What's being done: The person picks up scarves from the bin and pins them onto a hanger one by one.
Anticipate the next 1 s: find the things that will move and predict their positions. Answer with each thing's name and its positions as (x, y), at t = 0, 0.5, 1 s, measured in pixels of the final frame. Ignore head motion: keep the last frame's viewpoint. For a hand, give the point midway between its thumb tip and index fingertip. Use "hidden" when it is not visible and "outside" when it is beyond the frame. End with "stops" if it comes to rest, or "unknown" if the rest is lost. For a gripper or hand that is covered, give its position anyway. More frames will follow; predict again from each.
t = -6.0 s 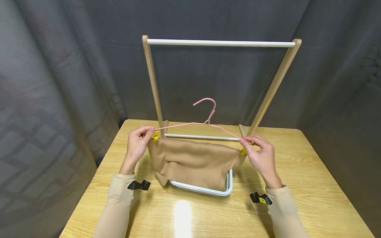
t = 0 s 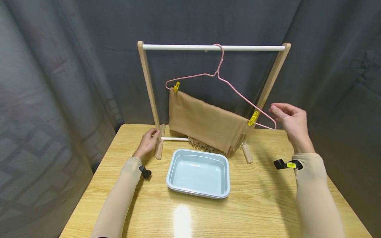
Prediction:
right hand: (275, 107) (290, 120) unknown

